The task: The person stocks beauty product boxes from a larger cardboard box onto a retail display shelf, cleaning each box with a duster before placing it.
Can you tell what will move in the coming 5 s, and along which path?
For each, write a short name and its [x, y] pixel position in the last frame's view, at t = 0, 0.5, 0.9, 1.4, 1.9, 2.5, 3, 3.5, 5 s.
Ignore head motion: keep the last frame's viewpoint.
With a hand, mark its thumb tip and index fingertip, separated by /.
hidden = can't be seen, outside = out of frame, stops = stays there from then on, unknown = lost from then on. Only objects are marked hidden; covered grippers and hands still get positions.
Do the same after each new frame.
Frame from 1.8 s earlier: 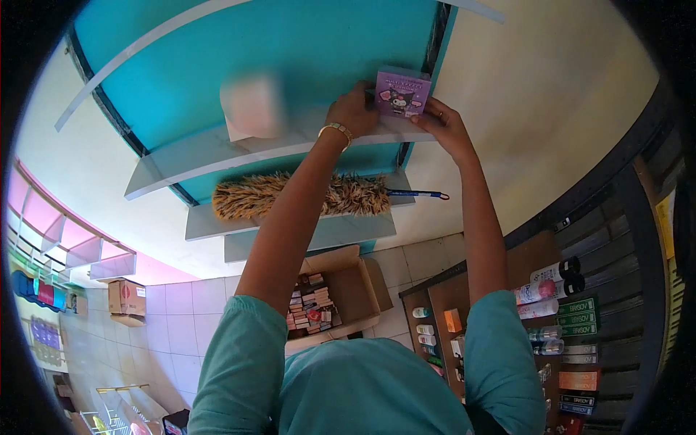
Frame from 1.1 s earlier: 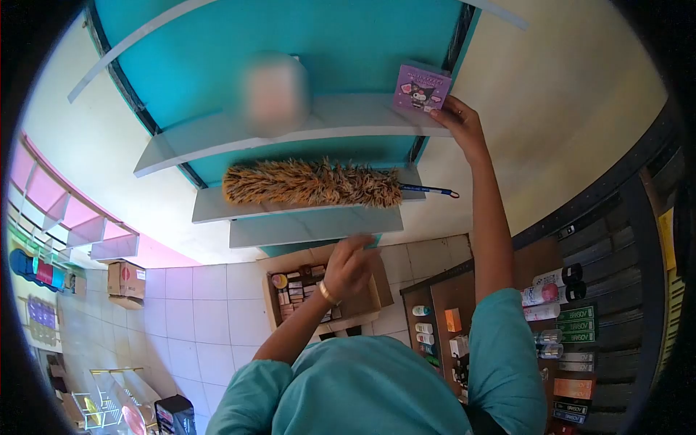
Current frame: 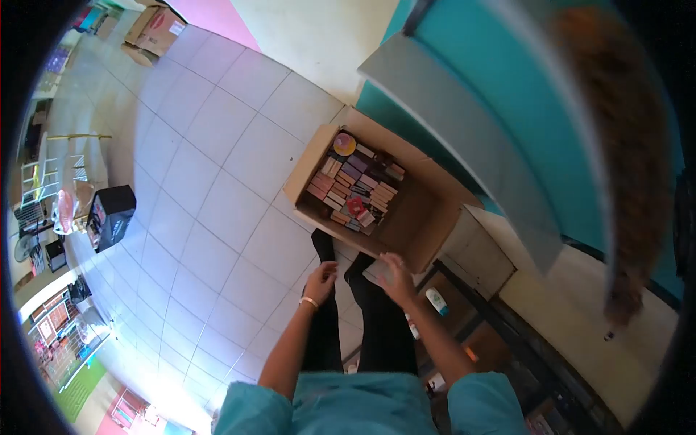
purple cartoon product box: [357, 163] [352, 163] [356, 162] [359, 342] [484, 420] [227, 363] [235, 418] [145, 336] hidden
brown feather duster with blue handle: [629, 163] [629, 163] [629, 163] [629, 163] [610, 178] [563, 160] [432, 261] [494, 163] [410, 193]
left hand: [334, 275]/[334, 265] [283, 221]/[284, 214] [295, 218]/[296, 210] [310, 257]/[370, 268] unknown
right hand: [379, 275]/[384, 252] [353, 175]/[358, 162] [362, 168]/[369, 161] [383, 323]/[379, 273] [626, 307]/[655, 287] [521, 424]/[548, 402] outside/[557, 432] outside outside

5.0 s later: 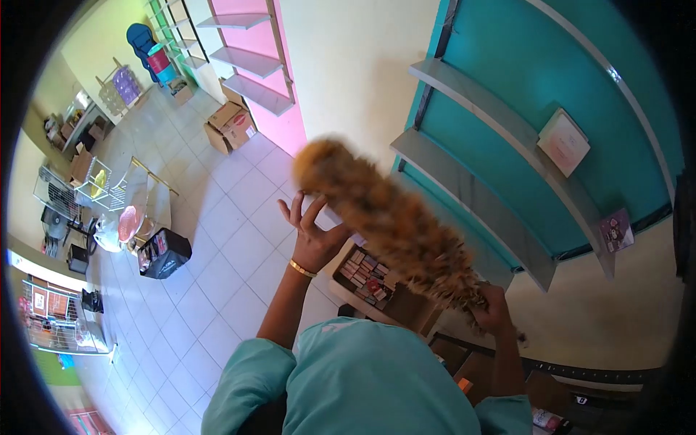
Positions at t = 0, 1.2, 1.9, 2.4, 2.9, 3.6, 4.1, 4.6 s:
purple cartoon product box: hidden [353, 208] [340, 220] [344, 205] [483, 198] [605, 207] stops
brown feather duster with blue handle: [397, 228] [414, 214] [375, 238] [440, 204] [471, 195] stops
left hand: [351, 229]/[355, 223] [337, 213]/[349, 208] [344, 218]/[370, 214] [336, 208]/[354, 197] [467, 198]/[463, 171] [608, 200]/[603, 177] [607, 199]/[605, 180] [606, 207]/[606, 185]
right hand: [471, 298]/[471, 283] [443, 298]/[448, 282] [439, 303]/[444, 290] [472, 271]/[481, 255] [534, 228]/[546, 208] [616, 246]/[632, 237] stops

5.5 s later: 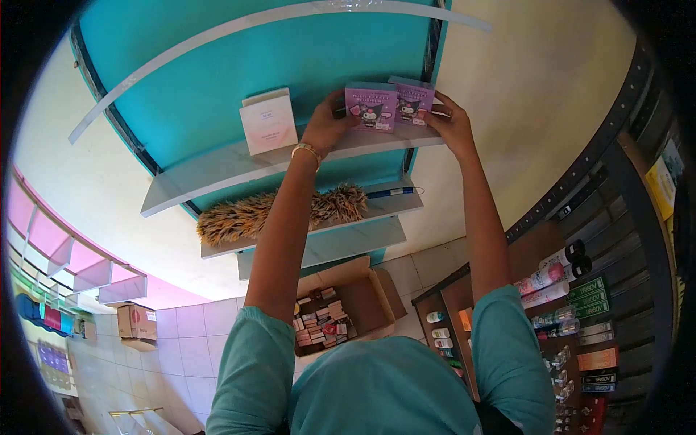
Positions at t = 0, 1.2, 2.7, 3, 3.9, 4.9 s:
left hand: [362, 115]/[349, 92] [361, 114]/[350, 93] [363, 113]/[349, 94] [361, 147]/[330, 108] [309, 388]/[310, 387] [295, 369]/[294, 367]
right hand: [420, 114]/[432, 92] [419, 118]/[431, 95] [419, 118]/[432, 95] [446, 113]/[461, 97] [343, 358]/[340, 351] [310, 321]/[307, 313]

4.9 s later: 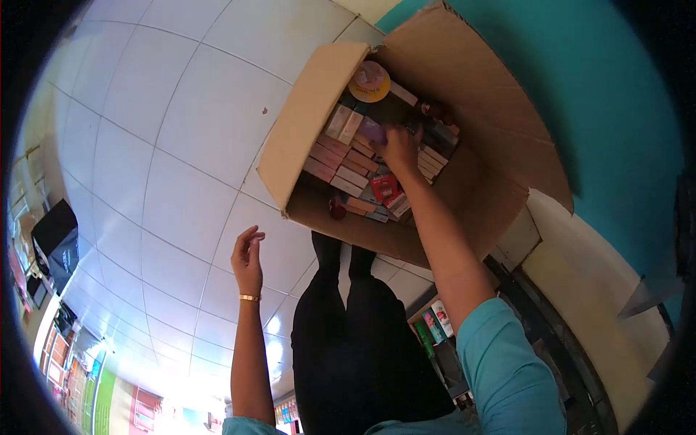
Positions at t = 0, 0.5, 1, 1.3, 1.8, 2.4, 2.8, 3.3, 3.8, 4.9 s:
purple cartoon product box: [373, 132] outside hidden hidden hidden hidden hidden hidden hidden hidden
left hand: [256, 240]/[256, 228] [421, 418]/[397, 363] unknown
right hand: [374, 145]/[385, 124] [411, 362]/[413, 347] unknown

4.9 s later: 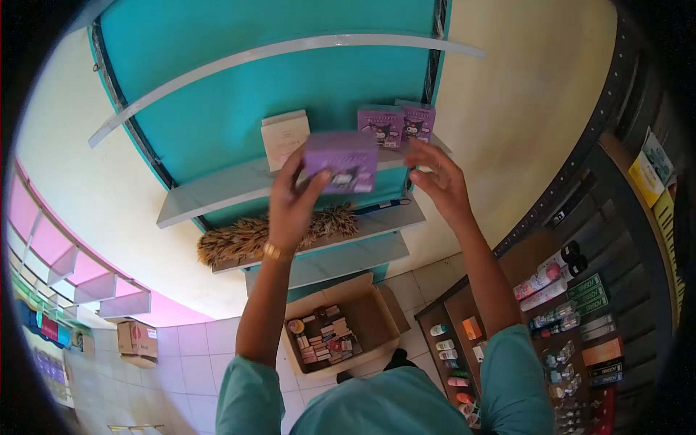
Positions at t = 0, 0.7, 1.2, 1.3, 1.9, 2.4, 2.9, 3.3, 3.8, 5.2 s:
purple cartoon product box: [381, 127] [381, 127] [381, 127] [381, 127] [381, 127] [381, 127] [381, 127] [381, 127] [389, 127] [394, 124]
purple cartoon product box: [340, 163] [353, 139] [355, 136] stops
left hand: [327, 178]/[311, 147] [378, 157]/[343, 116] [382, 149]/[343, 111] [383, 148]/[343, 111] [379, 150]/[344, 112] [382, 150]/[344, 113] [379, 152]/[345, 113] [379, 151]/[344, 113] [381, 150]/[343, 114] [382, 147]/[336, 106]
right hand: [407, 175]/[409, 147] [392, 141]/[404, 112] [420, 128]/[429, 98] [421, 128]/[428, 101] [425, 125]/[432, 100] [424, 127]/[431, 103] [429, 129]/[429, 110] [412, 121]/[420, 94] [399, 123]/[398, 108] [422, 110]/[426, 92]

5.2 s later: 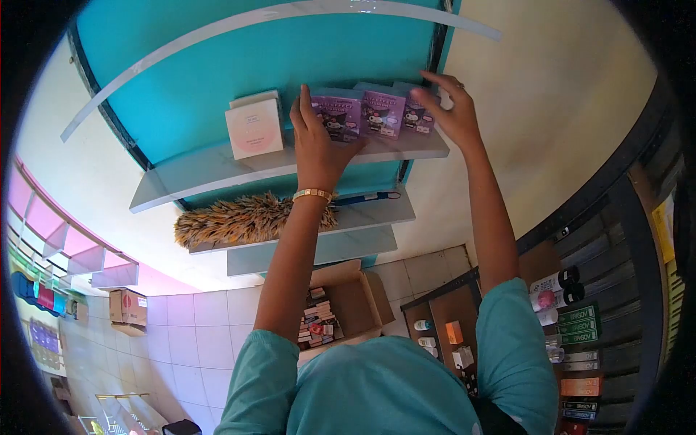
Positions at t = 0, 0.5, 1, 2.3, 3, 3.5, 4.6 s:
left hand: [362, 137]/[305, 88] [365, 288]/[372, 275] [312, 332]/[308, 323] [311, 431]/[312, 428] outside outside [303, 375]/[302, 371]
right hand: [415, 96]/[424, 75] [429, 125]/[449, 103] [455, 138]/[483, 125] [396, 412]/[396, 400] [376, 430]/[374, 417] [381, 431]/[384, 424] [294, 342]/[293, 336]

